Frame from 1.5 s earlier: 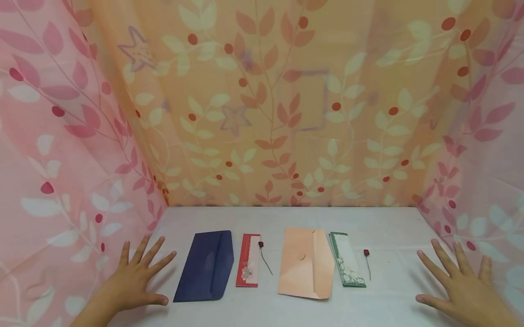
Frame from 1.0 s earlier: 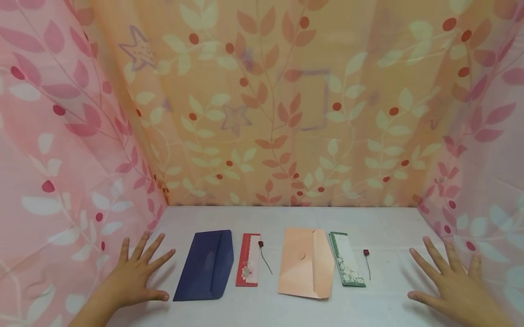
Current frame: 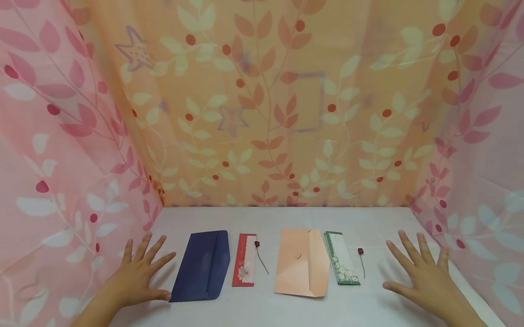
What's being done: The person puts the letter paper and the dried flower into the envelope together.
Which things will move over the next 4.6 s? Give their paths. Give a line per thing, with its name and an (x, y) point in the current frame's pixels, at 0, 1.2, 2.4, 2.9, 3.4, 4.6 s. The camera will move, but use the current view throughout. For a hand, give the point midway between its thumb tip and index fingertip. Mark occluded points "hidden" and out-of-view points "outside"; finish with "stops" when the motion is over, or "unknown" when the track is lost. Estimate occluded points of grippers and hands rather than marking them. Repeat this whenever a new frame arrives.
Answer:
left hand: (171, 277) (189, 267) (200, 263) (204, 263) (209, 261) (210, 264)
right hand: (387, 266) (345, 254) (291, 254) (266, 258) (245, 264) (218, 265)

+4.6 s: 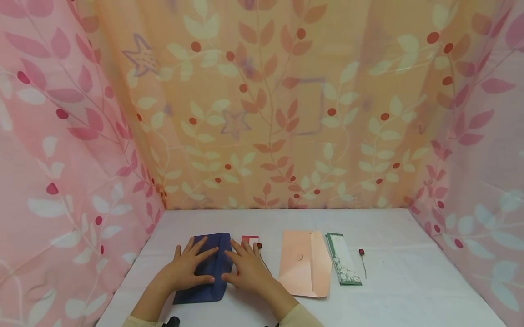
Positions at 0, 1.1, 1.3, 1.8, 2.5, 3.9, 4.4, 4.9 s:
right hand: (221, 266) (220, 270) (220, 270) (220, 271) (220, 270) (248, 267) (253, 273) (251, 272)

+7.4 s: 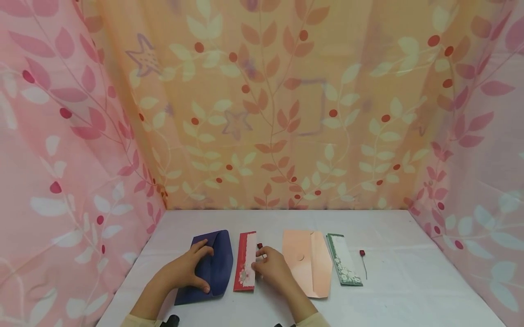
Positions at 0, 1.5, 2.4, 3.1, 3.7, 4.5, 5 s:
red-bordered folded letter paper: (246, 262) (226, 261) (221, 263) (217, 264) (215, 264) stops
right hand: (253, 263) (233, 260) (226, 261) (220, 262) (217, 265) (212, 267) (213, 269)

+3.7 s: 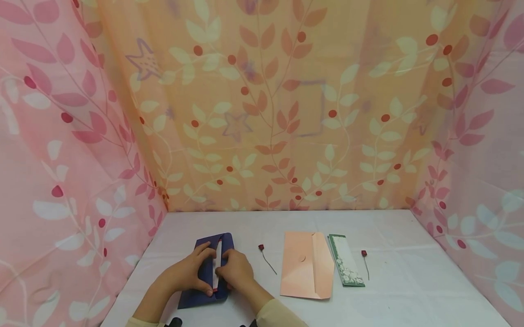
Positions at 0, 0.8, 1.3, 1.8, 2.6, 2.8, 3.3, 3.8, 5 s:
right hand: (219, 266) (214, 268) (215, 270) (214, 271) (224, 267) (228, 265) (240, 259) (251, 254) (260, 253)

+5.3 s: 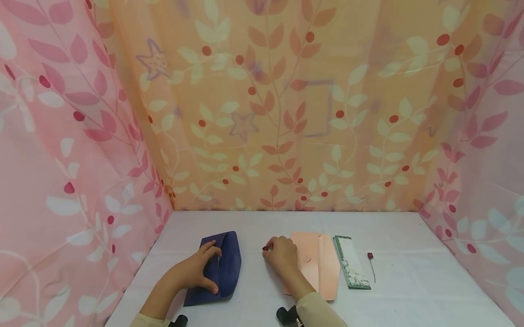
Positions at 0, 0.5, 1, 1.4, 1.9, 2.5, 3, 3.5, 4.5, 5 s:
dried red rose with stem: (265, 249) (265, 248) (263, 255) (258, 255) (249, 254) (235, 252) (232, 253) (228, 254) hidden hidden
right hand: (265, 252) (263, 249) (259, 252) (254, 251) (247, 251) (234, 248) (229, 251) (224, 254) (221, 251) (219, 253)

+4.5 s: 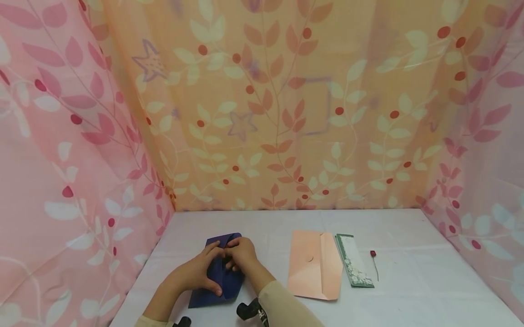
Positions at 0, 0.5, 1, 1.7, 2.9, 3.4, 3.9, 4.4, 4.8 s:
left hand: (222, 275) (223, 275) (222, 275) (223, 275) (226, 276) (228, 278) (230, 279) (232, 272) (246, 272)
right hand: (222, 252) (220, 254) (220, 254) (221, 255) (239, 254) (249, 254) (260, 258) (274, 259) (292, 258)

